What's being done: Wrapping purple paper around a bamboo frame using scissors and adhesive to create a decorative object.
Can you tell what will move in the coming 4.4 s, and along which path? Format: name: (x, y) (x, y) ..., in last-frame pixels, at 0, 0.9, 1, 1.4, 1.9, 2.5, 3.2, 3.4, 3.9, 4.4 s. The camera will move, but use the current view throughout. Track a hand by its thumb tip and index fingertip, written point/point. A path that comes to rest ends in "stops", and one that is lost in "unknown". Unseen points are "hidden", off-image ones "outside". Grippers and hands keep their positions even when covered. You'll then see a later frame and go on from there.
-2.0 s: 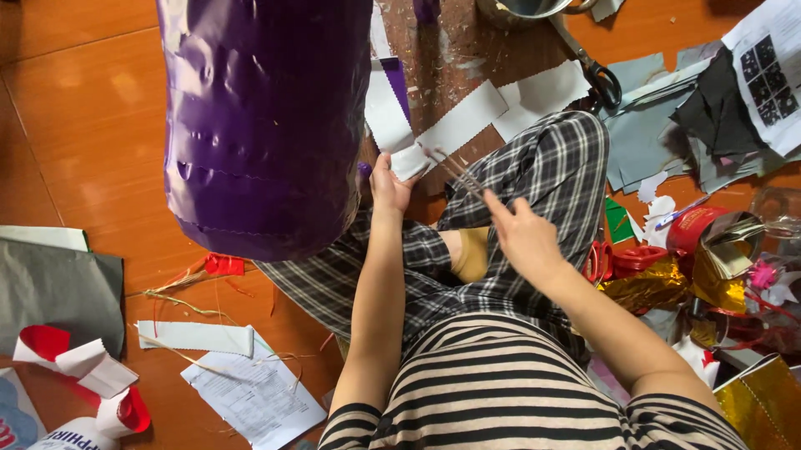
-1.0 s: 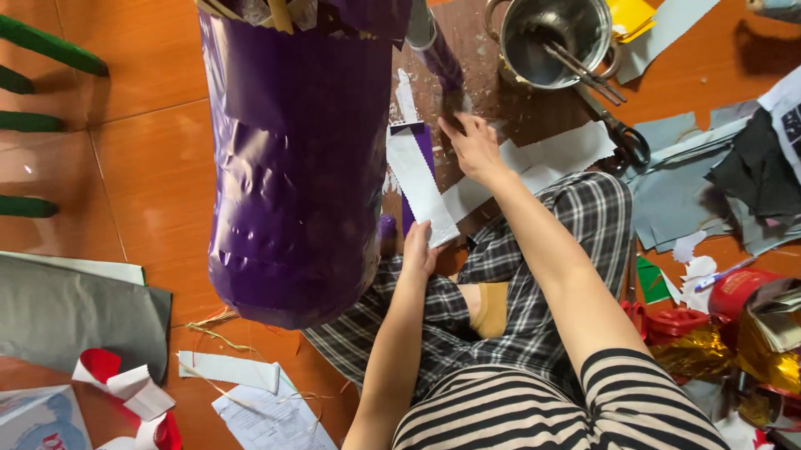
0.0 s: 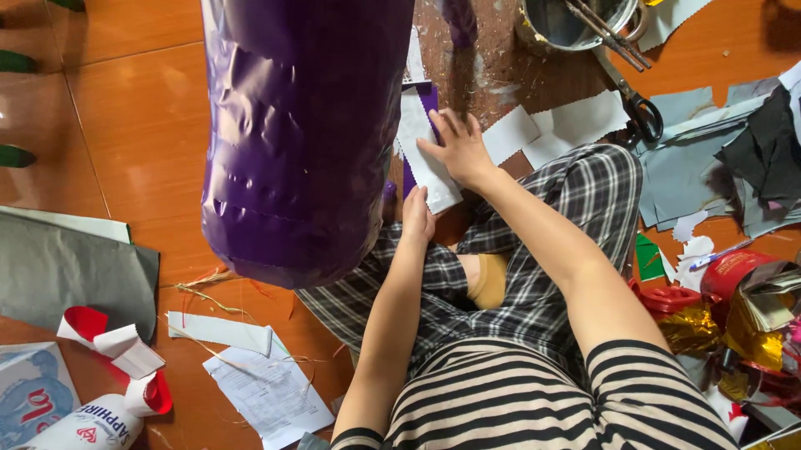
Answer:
purple paper strip with white back: (425, 153) (422, 171) (422, 170) (415, 152) (441, 189) (440, 210) outside outside outside outside
left hand: (423, 183)/(424, 177) (412, 201)/(408, 188) (428, 205)/(422, 184) (414, 171)/(417, 176) (430, 220)/(437, 219) (343, 229)/(346, 221) outside outside outside outside
right hand: (445, 149)/(417, 146) (439, 187)/(440, 187) (436, 191)/(437, 188) (441, 169)/(438, 148) (453, 152)/(450, 141) (491, 148)/(470, 143) outside outside outside (404, 12)/outside

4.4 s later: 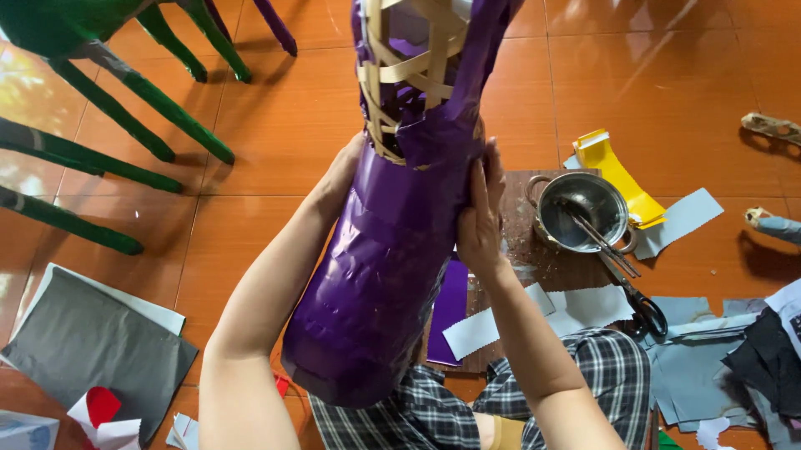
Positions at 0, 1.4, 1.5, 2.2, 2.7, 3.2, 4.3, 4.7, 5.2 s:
pair of chopsticks: (606, 245) (606, 245) (606, 245) (606, 245) (606, 245) (586, 214) (545, 251) (450, 290) (458, 344)
purple paper strip with white back: (595, 306) (587, 285) (589, 284) (556, 287) (493, 302) (475, 289) (444, 282) (443, 292) (449, 291)
purple paper strip with white back: hidden (552, 295) (552, 295) (545, 287) (515, 283) (486, 279) stops
purple paper strip with white back: (488, 324) (496, 296) (500, 295) (496, 300) (502, 299) (513, 283) stops
left hand: (373, 137)/(387, 121) (470, 337)/(474, 327) (464, 328)/(468, 316) (481, 333)/(480, 302) (465, 325)/(472, 317) (462, 317)/(458, 301) (446, 303)/(442, 293) (447, 302)/(437, 288) (437, 292)/(442, 293)
right hand: (465, 207)/(472, 157) (554, 285)/(552, 272) (553, 290)/(553, 264) (514, 296)/(513, 299) (486, 305)/(493, 307) (587, 227)/(588, 221) (552, 294)/(546, 278) (485, 327)/(467, 301) (490, 396)/(482, 360)

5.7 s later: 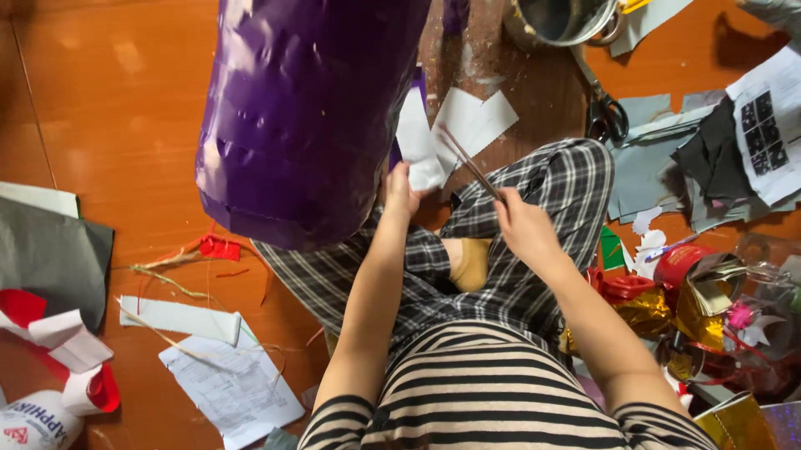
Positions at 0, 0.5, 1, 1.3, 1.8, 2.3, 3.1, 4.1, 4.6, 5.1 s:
pair of chopsticks: (471, 164) (449, 132) (469, 140) (456, 129) (462, 132) (563, 23) (563, 75) stops
purple paper strip with white back: (418, 141) (430, 153) (423, 151) (423, 153) (426, 152) (424, 156) (441, 143) (410, 3) outside outside
left hand: (407, 159)/(407, 160) (420, 170)/(415, 170) (419, 173)/(416, 168) (419, 171)/(418, 168) (419, 172)/(417, 171) (423, 168)/(423, 168) (429, 162)/(401, 133) (306, 19)/outside outside outside
right hand: (493, 210)/(492, 196) (470, 172)/(474, 162) (481, 171)/(483, 158) (473, 165)/(474, 153) (478, 168)/(482, 156) (569, 72)/(573, 70) (462, 131)/(456, 126) outside outside outside

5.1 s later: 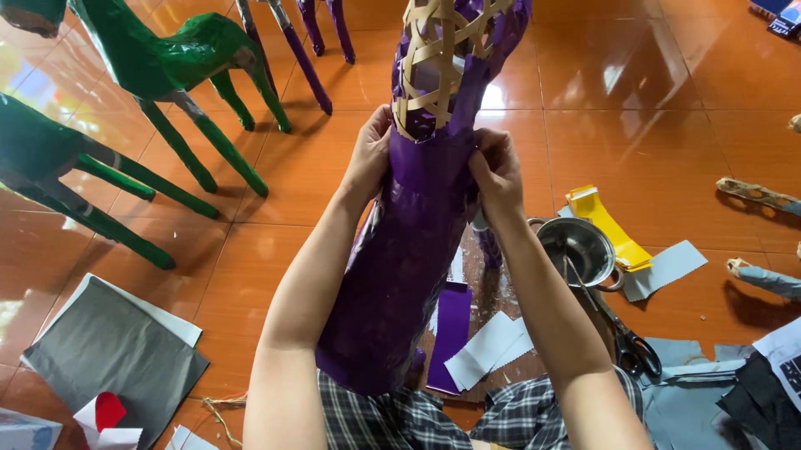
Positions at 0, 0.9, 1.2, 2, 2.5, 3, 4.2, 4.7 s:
pair of chopsticks: (579, 281) (579, 281) (579, 281) (579, 281) (579, 281) (579, 281) (574, 245) (564, 268)
purple paper strip with white back: (481, 350) (481, 350) (481, 350) (481, 350) (481, 350) (496, 313) (489, 318) (469, 310)
left hand: (407, 114)/(409, 119) (380, 114)/(410, 104) (380, 113)/(408, 109) (399, 111)/(436, 121) (408, 148)/(397, 118) (478, 352)/(477, 350) (472, 328)/(471, 322) (458, 322)/(455, 312)
right hand: (468, 155)/(479, 152) (469, 166)/(470, 127) (488, 137)/(491, 127) (475, 73)/(490, 66) (521, 238)/(517, 233) (527, 320)/(522, 316) (585, 261)/(584, 250) (582, 306)/(574, 299)

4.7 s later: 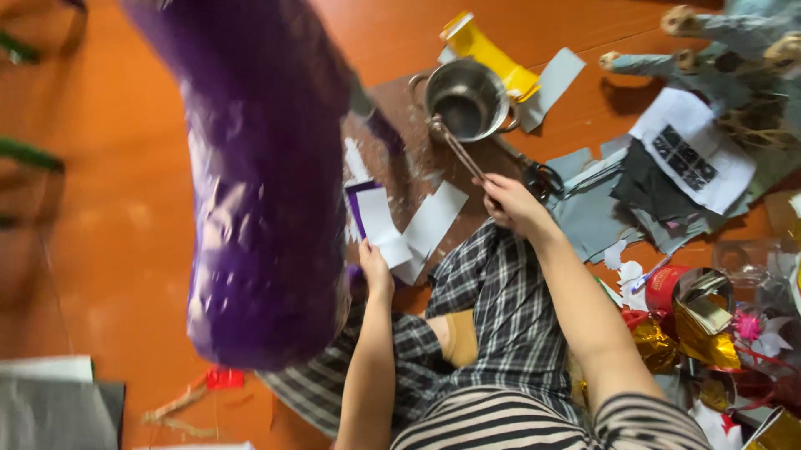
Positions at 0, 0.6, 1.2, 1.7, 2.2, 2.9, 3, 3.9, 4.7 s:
pair of chopsticks: (462, 153) (364, 250) (389, 304) (375, 259) (396, 244) (389, 261) (391, 272) (503, 149) (503, 149)
purple paper strip with white back: (382, 226) (387, 238) (390, 226) (390, 227) (387, 226) (381, 227) (381, 228) (378, 222) (401, 210)
left hand: (375, 244)/(369, 234) (375, 249)/(369, 247) (375, 235)/(372, 233) (378, 241)/(376, 235) (378, 243)/(377, 237) (372, 243)/(369, 239) (372, 242)/(369, 238) (375, 232)/(374, 230) (393, 239)/(365, 211)
right hand: (487, 184)/(477, 178) (425, 253)/(403, 226) (465, 316)/(440, 287) (439, 265)/(436, 251) (430, 248)/(423, 233) (446, 267)/(438, 252) (456, 285)/(447, 271) (429, 180)/(427, 181) (417, 222)/(416, 220)

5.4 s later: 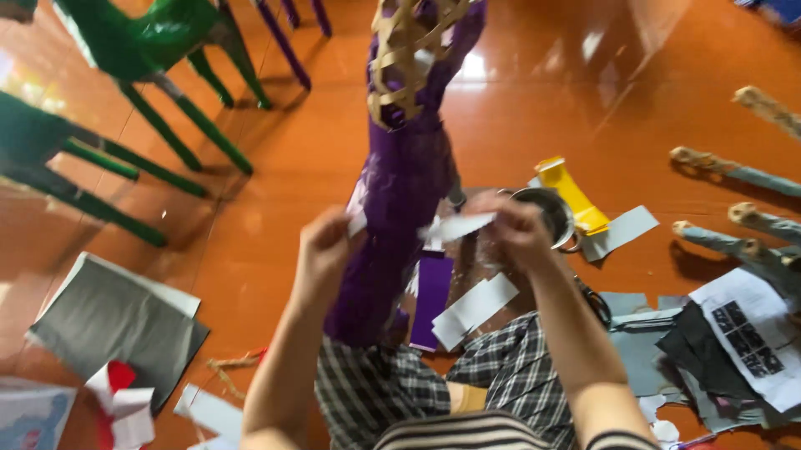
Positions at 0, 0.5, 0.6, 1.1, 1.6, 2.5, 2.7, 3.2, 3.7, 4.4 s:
purple paper strip with white back: (432, 229) (427, 154) (429, 155) (427, 166) (427, 149) (413, 154) (407, 153) (422, 148) (415, 139) hidden
purple paper strip with white back: (476, 311) (476, 311) (476, 311) (476, 311) (476, 311) (476, 311) (476, 311) (476, 311) (476, 311) (516, 288)
left hand: (369, 236)/(368, 222) (380, 103)/(391, 105) (389, 101)/(398, 107) (406, 116)/(406, 110) (381, 98)/(394, 81) (348, 101)/(391, 99) (353, 97)/(396, 103) (358, 92)/(404, 75) (370, 75)/(408, 77) (488, 297)/(486, 290)
right hand: (472, 229)/(468, 221) (467, 143)/(473, 148) (466, 142)/(471, 148) (462, 147)/(466, 140) (481, 135)/(487, 122) (457, 126)/(459, 123) (457, 117)/(467, 118) (471, 145)/(468, 114) (448, 145)/(453, 106) (494, 301)/(490, 294)

